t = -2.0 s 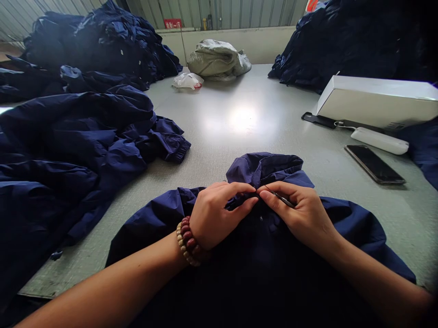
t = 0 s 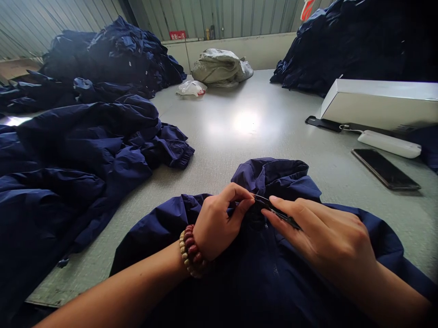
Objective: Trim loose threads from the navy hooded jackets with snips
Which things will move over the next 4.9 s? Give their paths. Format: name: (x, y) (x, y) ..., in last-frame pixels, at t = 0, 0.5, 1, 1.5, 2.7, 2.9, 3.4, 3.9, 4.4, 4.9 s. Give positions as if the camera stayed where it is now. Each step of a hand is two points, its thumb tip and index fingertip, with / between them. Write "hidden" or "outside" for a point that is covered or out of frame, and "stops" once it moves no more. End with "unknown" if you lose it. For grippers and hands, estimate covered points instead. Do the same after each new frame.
black thread snips: (276, 210) (274, 210) (275, 208) (273, 207) (272, 206) (272, 206) (270, 205) (298, 188) (286, 187) (281, 196)
left hand: (254, 200)/(252, 201) (252, 200)/(252, 201) (253, 200)/(253, 200) (253, 200)/(253, 200) (257, 195)/(253, 199) (259, 196)/(254, 201) (259, 196)/(255, 202) (259, 195)/(254, 202) (256, 191)/(250, 198) (263, 197)/(259, 201)
right hand: (275, 219)/(269, 203) (269, 212)/(270, 200) (269, 212)/(272, 200) (267, 210)/(269, 198) (271, 210)/(270, 194) (272, 212)/(269, 195) (273, 212)/(269, 197) (283, 191)/(291, 179) (271, 191)/(274, 192) (265, 201)/(263, 202)

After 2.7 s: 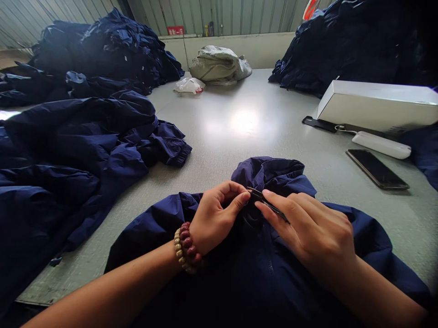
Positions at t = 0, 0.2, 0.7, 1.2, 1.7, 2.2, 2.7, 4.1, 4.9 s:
navy hooded jacket: (259, 261) (259, 261) (260, 261) (261, 261) (259, 256) (256, 259) (259, 278) (416, 308) (416, 308)
black thread snips: (268, 204) (267, 204) (265, 203) (292, 187) (282, 186) (277, 194) (287, 194) hidden hidden
left hand: (252, 194)/(249, 197) (254, 194)/(250, 199) (255, 194)/(250, 200) (255, 194)/(250, 200) (252, 189)/(246, 197) (258, 195)/(255, 199) (262, 195)/(263, 197) outside outside
right hand: (266, 208)/(265, 193) (267, 210)/(264, 193) (268, 210)/(265, 195) (278, 189)/(286, 178) (266, 190)/(270, 190) (260, 199)/(259, 201) (269, 200)/(271, 202) unknown

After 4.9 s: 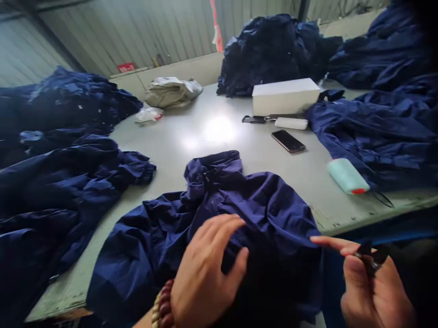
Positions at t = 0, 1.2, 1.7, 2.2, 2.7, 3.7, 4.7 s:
navy hooded jacket: (222, 241) (205, 213) (208, 212) (208, 212) (207, 211) (211, 215) (209, 214)
black thread snips: hidden (214, 157) (216, 157) (215, 154) (215, 156) (229, 146) (245, 138)
left hand: (246, 255)/(249, 224) (193, 174)/(193, 156) (197, 172)/(197, 173) (203, 182)/(201, 168) (201, 178)/(200, 173) (203, 180)/(195, 164) (171, 156)/(175, 159)

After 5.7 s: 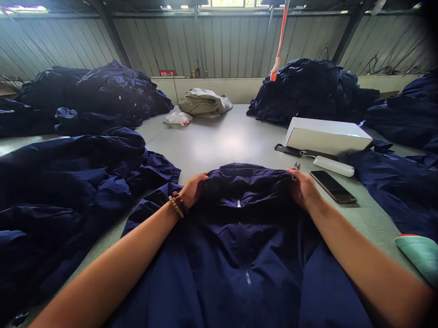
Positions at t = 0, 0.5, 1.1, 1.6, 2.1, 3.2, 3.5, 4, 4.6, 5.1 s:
navy hooded jacket: (241, 255) (241, 255) (242, 256) (242, 256) (243, 257) (236, 261) (236, 262) (236, 262) (237, 264) (237, 266)
black thread snips: (297, 168) (302, 168) (299, 172) (299, 173) (300, 175) (261, 193) (261, 194) (261, 199) stops
left hand: (210, 178)/(214, 177) (212, 181)/(216, 173) (207, 173)/(206, 180) (209, 174)/(207, 180) (212, 176)/(211, 184) (236, 195)/(235, 200) (237, 198)/(235, 202) (239, 200)/(235, 204) (242, 198)/(245, 185) (241, 196)/(242, 194)
right hand: (285, 171)/(291, 169) (280, 170)/(293, 170) (285, 171)/(286, 175) (287, 169)/(285, 170) (289, 169)/(286, 170) (249, 192)/(251, 198) (249, 194)/(250, 199) (247, 198)/(245, 195) (244, 201)/(242, 196) (246, 201)/(248, 202)

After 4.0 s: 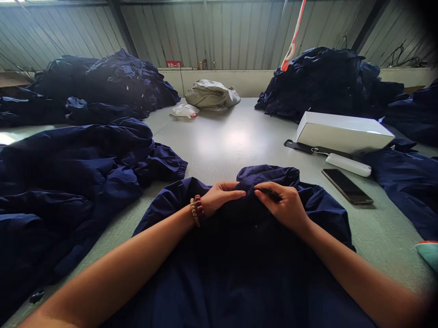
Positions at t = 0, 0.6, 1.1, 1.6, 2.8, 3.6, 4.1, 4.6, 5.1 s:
left hand: (249, 194)/(243, 199) (250, 192)/(254, 179) (250, 190)/(250, 188) (251, 191)/(251, 192) (259, 202)/(258, 186) (244, 187)/(250, 182) (245, 188)/(250, 182) stops
right hand: (256, 193)/(254, 190) (253, 196)/(251, 190) (255, 196)/(257, 197) (256, 192)/(257, 195) (256, 192)/(254, 192) (265, 186)/(257, 186) (256, 193)/(255, 189) stops

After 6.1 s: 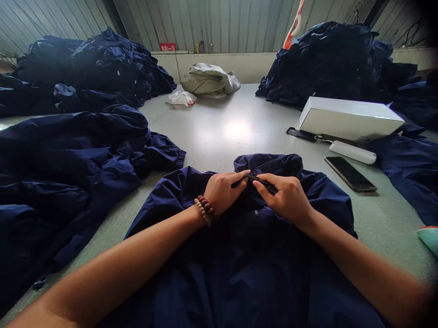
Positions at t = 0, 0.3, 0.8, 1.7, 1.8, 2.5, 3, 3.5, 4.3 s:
navy hooded jacket: (243, 250) (243, 250) (243, 249) (241, 249) (241, 248) (247, 240) (248, 241) (247, 239) (242, 243)
black thread snips: (264, 183) (264, 183) (267, 181) (271, 181) (275, 176) (326, 149) (302, 154) (299, 169) (263, 194)
left hand: (246, 179)/(252, 171) (247, 179)/(252, 171) (247, 179)/(252, 171) (253, 190)/(260, 179) (252, 189)/(259, 176) (236, 168)/(238, 157) (208, 149)/(200, 144) (247, 186)/(251, 182) (251, 180)/(248, 184)
right hand: (256, 183)/(253, 180) (256, 183)/(253, 180) (257, 180)/(256, 178) (257, 181)/(255, 179) (261, 175)/(260, 176) (312, 143)/(311, 154) (286, 156)/(290, 162) (275, 166)/(293, 179) (257, 184)/(259, 189)

